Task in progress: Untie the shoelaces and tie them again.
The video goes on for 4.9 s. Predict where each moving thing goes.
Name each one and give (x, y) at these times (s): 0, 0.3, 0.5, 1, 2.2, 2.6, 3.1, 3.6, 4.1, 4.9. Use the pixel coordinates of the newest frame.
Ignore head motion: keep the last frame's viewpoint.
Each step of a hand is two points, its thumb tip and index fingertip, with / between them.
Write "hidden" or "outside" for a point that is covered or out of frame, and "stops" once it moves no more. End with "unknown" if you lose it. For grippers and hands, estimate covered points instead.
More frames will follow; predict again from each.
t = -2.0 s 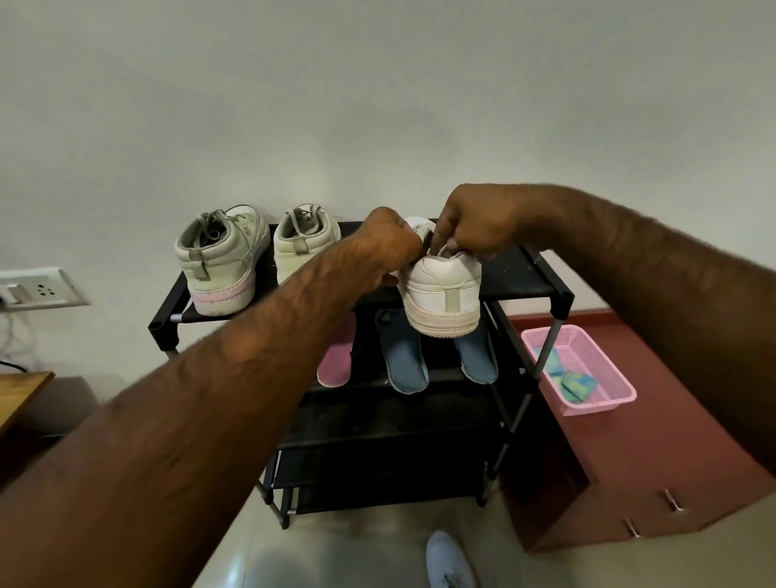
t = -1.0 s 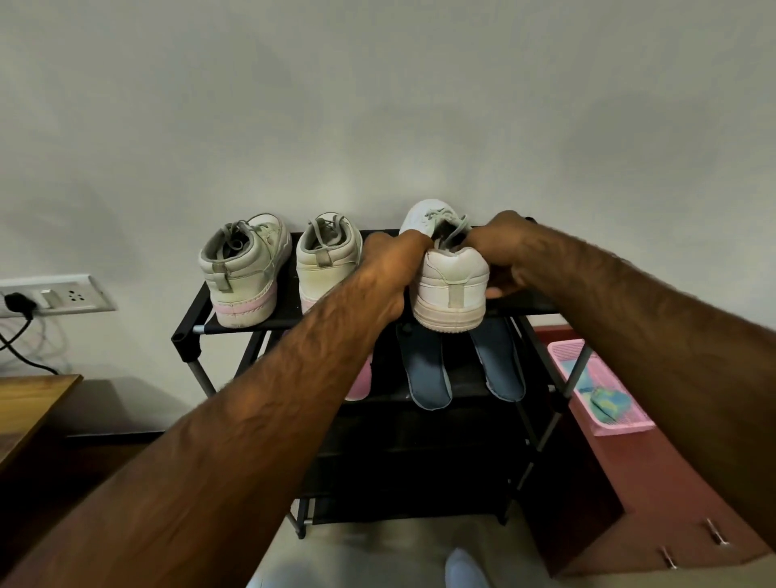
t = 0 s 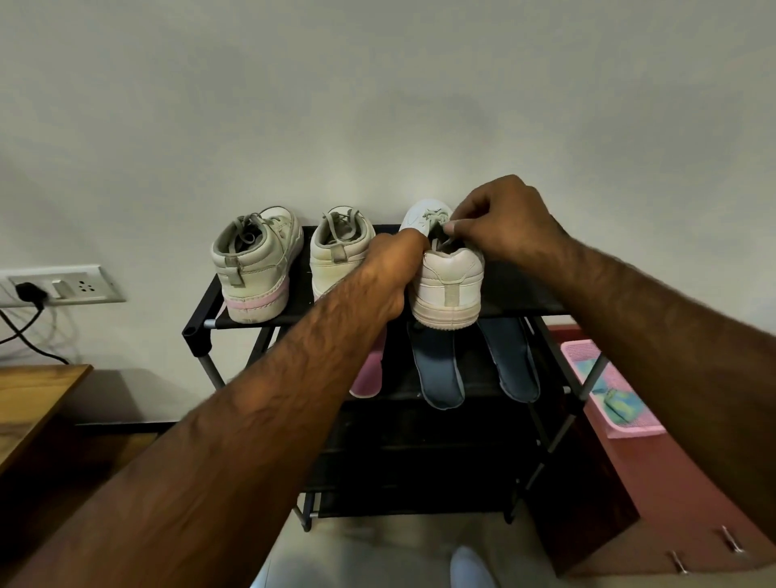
white low-top sneaker: (472, 571) (472, 571) (472, 571) (472, 571) hidden outside outside (545, 555) (555, 275) (544, 280)
left hand: (427, 253)/(433, 253) (429, 246)/(437, 252) (414, 261)/(425, 260) (480, 572)/(482, 558) unknown
right hand: (445, 226)/(452, 225) (440, 242)/(451, 222) (490, 252)/(485, 229) (557, 586)/(545, 569) unknown

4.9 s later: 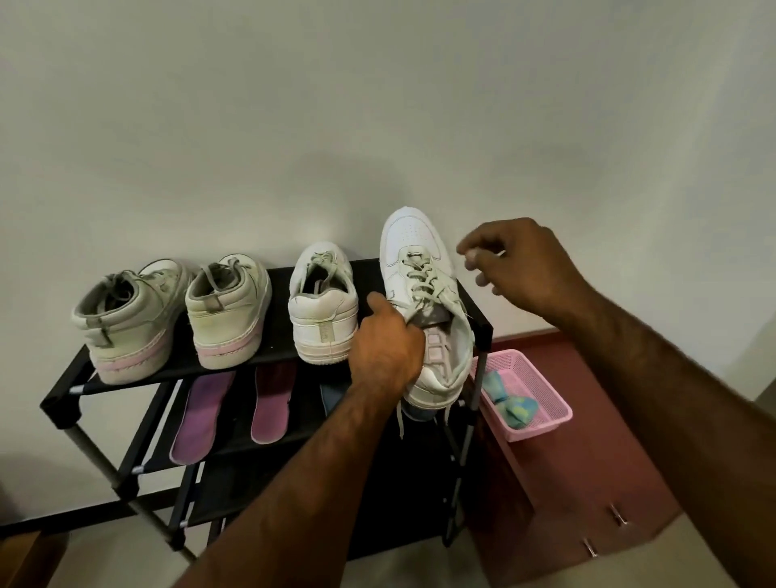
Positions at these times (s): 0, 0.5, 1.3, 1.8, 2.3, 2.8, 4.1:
left hand: (402, 322)/(388, 311) (406, 327)/(386, 307) (406, 327)/(388, 310) (408, 326)/(390, 310) (405, 329)/(388, 311) (402, 322)/(388, 311) (407, 260)/(393, 285)
right hand: (472, 253)/(459, 254) (426, 265)/(417, 262) (434, 259)/(436, 261) (427, 292)/(421, 283) (444, 297)/(422, 286) (432, 325)/(443, 271) (427, 256)/(442, 284)

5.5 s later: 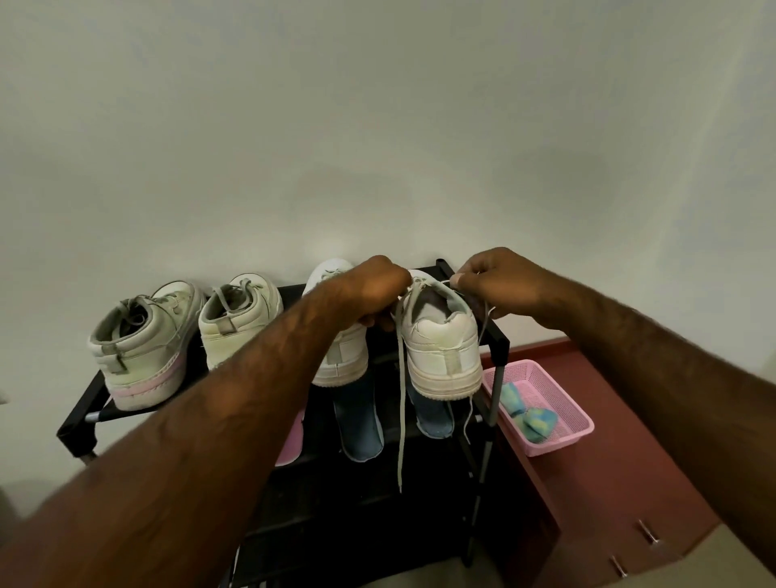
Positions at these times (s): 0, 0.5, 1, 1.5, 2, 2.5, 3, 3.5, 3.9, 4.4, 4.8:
white low-top sneaker: (438, 336) (441, 339) (447, 341) (452, 338) (446, 341) (449, 342) (457, 350) (473, 329) (458, 344) (448, 345) (446, 343)
left hand: (399, 285)/(404, 305) (398, 282)/(400, 300) (439, 249)/(445, 261) (440, 277)/(449, 296) (421, 296)/(442, 304) (426, 280)/(436, 296) (425, 298)/(434, 303) (437, 293)/(439, 303) (467, 265)/(450, 308) (443, 315)/(434, 313) (428, 306)/(430, 304)
right hand: (459, 278)/(459, 296) (465, 273)/(458, 288) (430, 275)/(429, 283) (437, 207)/(434, 216) (580, 177)/(604, 260) (448, 293)/(457, 285) (494, 110)/(500, 128) outside outside (470, 140)/(454, 167) (480, 42)/(457, 63)

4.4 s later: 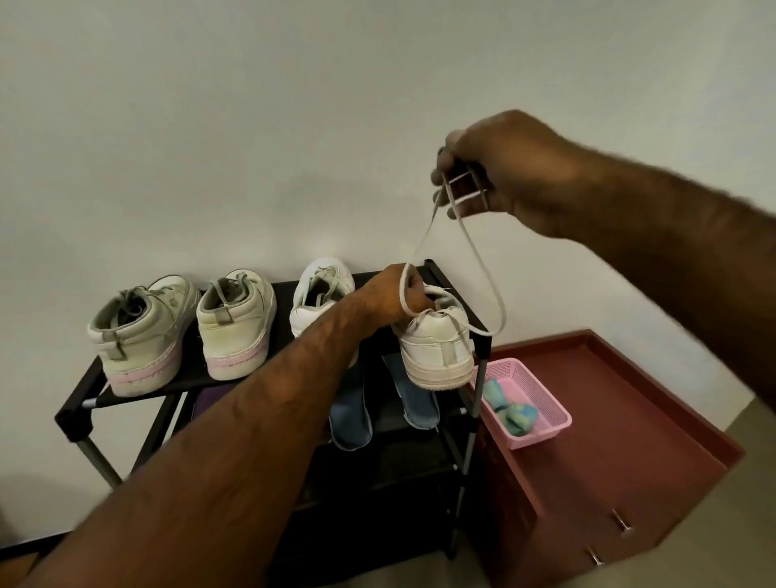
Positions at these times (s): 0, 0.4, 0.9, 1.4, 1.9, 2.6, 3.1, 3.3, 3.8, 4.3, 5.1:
white low-top sneaker: (433, 335) (433, 335) (432, 334) (433, 342) (433, 336) (430, 335) (430, 335) (429, 336) (427, 313) (426, 308) (410, 298)
left hand: (429, 309)/(420, 306) (415, 301)/(417, 299) (432, 321)/(422, 317) (412, 285)/(420, 302) (441, 317)/(436, 320) (418, 295)/(422, 298) (419, 297)/(405, 285) (431, 312)/(411, 320) (409, 307)/(406, 303) (414, 293)/(410, 304) (615, 482)/(595, 474)
right hand: (454, 146)/(439, 171) (464, 60)/(444, 77) (426, 277)/(420, 294) (428, 318)/(436, 323) (431, 303)/(448, 322) (440, 319)/(444, 324) (418, 299)/(438, 318) (431, 312)/(446, 312) (422, 285)/(435, 290) (431, 272)/(437, 285) (691, 466)/(675, 459)

